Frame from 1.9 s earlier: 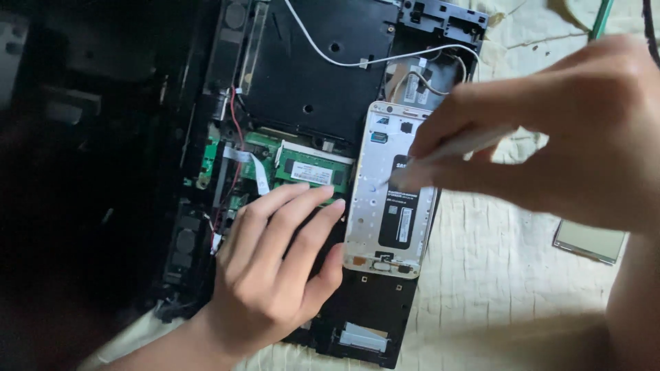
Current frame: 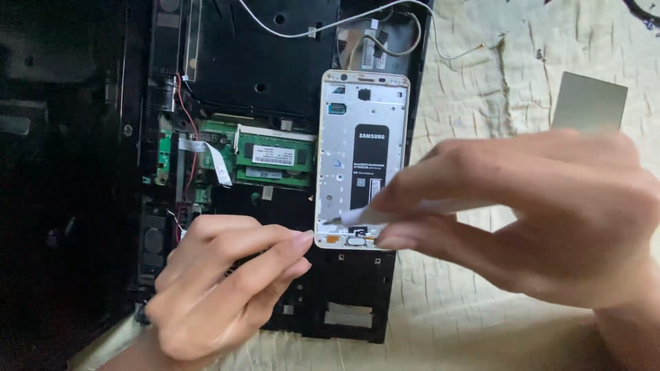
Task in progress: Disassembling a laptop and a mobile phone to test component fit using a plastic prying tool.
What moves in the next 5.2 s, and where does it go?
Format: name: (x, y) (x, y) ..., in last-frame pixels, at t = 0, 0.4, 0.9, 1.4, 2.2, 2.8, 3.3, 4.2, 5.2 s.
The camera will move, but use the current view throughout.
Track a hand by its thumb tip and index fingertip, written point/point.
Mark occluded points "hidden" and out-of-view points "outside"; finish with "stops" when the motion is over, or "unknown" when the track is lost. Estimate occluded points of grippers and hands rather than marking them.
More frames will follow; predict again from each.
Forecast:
white pen-shaped prying tool: (412, 209) (387, 243) (383, 243) (381, 229) (485, 80) (391, 100) (393, 96) (390, 99) (376, 100)
left hand: (304, 254)/(306, 240) (315, 259)/(316, 245) (316, 259)/(319, 245) (314, 252)/(320, 240) (330, 279)/(308, 202) (330, 271)/(340, 215) (328, 261)/(340, 214) stops
right hand: (488, 215)/(501, 184) (381, 261)/(380, 241) (374, 258)/(375, 241) (376, 234)/(367, 235) (409, 142)/(424, 124) (387, 113)/(405, 114) (389, 106)/(407, 110) (390, 108)/(405, 110) (406, 90)/(386, 67)

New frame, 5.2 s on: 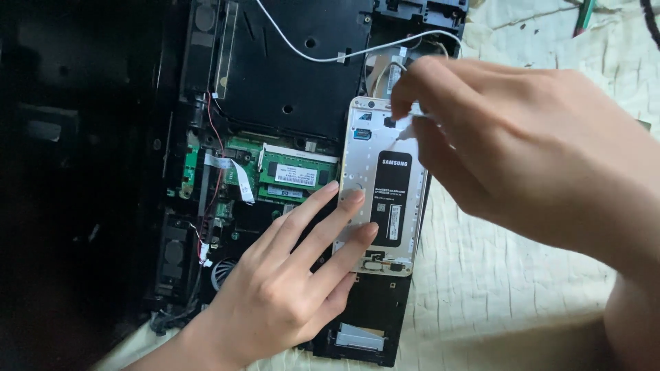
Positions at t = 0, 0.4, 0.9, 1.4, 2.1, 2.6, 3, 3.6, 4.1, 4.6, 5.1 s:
white pen-shaped prying tool: (409, 131) (409, 137) hidden hidden (428, 123) (424, 126) (422, 129) (418, 133) (422, 126) (407, 132) (403, 142)
right hand: (438, 123)/(421, 104) (414, 113)/(415, 80) (399, 116)/(420, 94) (383, 123)/(408, 98) (392, 134)/(432, 99) (425, 100)/(449, 128) (416, 136)/(423, 142) (433, 132)/(420, 103) (423, 140)/(424, 100) (417, 125)/(415, 110) (426, 133)/(412, 135)

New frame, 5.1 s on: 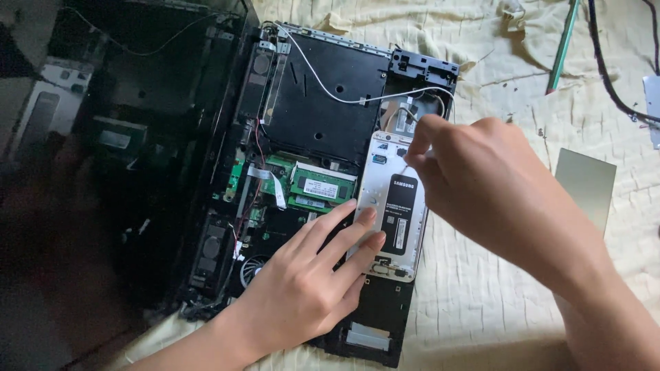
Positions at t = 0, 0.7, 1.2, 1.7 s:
right hand: (429, 157)/(419, 160) outside unknown

